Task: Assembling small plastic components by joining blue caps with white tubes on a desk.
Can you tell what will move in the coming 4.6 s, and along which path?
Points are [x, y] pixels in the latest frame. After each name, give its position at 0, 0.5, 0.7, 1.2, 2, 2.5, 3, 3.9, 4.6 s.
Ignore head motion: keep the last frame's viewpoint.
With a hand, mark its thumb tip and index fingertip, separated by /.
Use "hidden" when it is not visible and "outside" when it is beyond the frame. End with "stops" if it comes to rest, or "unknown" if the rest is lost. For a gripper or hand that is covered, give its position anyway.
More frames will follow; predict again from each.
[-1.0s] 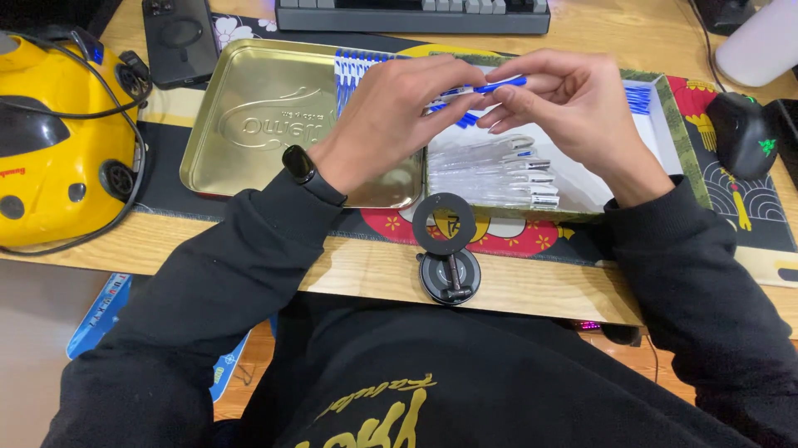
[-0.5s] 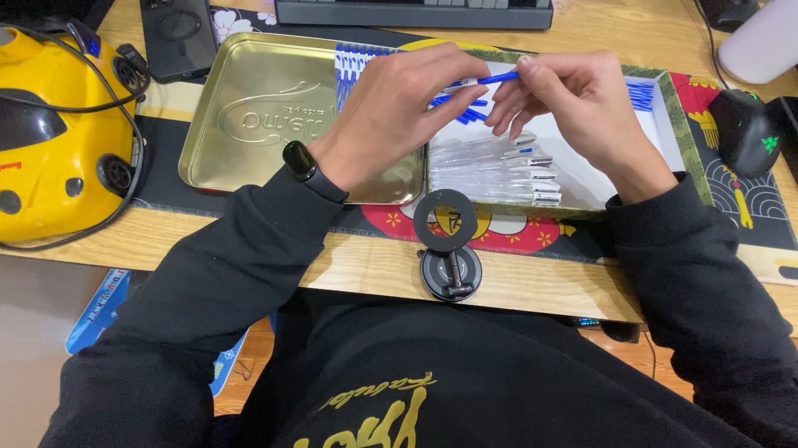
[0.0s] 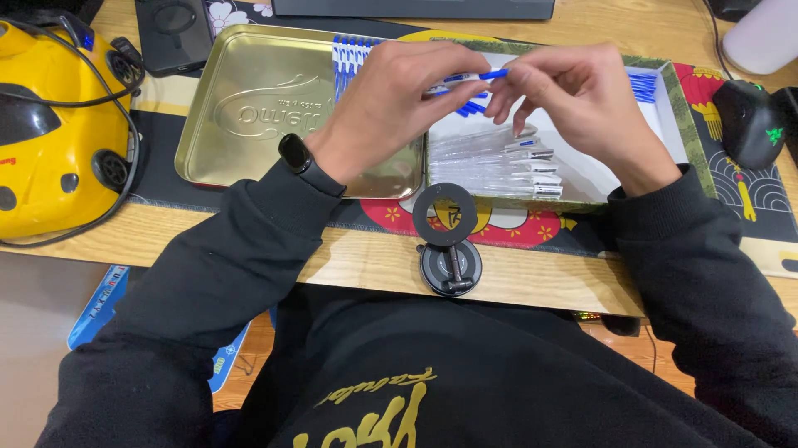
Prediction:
clear pen with white clip and blue cap: [459, 81] [458, 89] [455, 83] [473, 81] [469, 72] [467, 89] [475, 52] [312, 53] [324, 71]
left hand: [484, 86]/[484, 76] [489, 99]/[499, 60] [484, 93]/[498, 45] [480, 84]/[472, 90] [481, 83]/[494, 56] [494, 102]/[515, 61] [476, 67]/[469, 60] [326, 60]/[286, 39] [331, 54]/[308, 64]
right hand: [509, 69]/[493, 99] [496, 74]/[505, 127] [504, 59]/[500, 100] [510, 72]/[492, 105] [515, 69]/[477, 81] [493, 97]/[482, 95] [526, 46]/[499, 82] [515, 94]/[517, 111] [510, 99]/[512, 112]

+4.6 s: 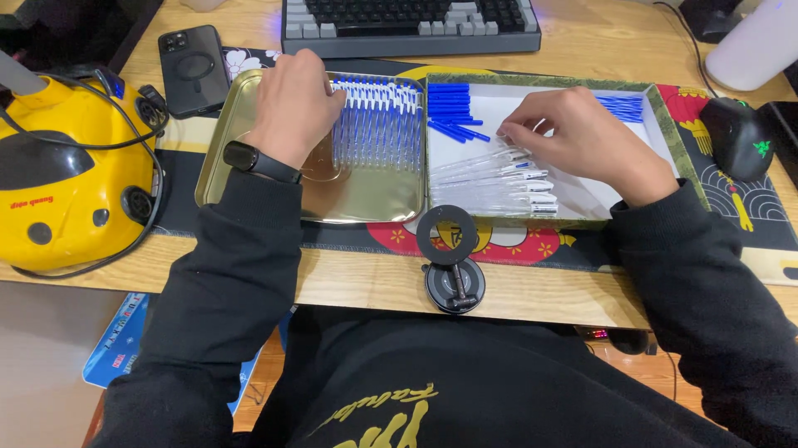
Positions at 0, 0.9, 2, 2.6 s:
left hand: [339, 94]/[318, 104] [340, 103]/[330, 101] [452, 124]/[437, 129] [469, 140]/[415, 162]
right hand: [504, 129]/[507, 140] [502, 137]/[500, 145] [491, 140]/[503, 152] [483, 148]/[484, 152]

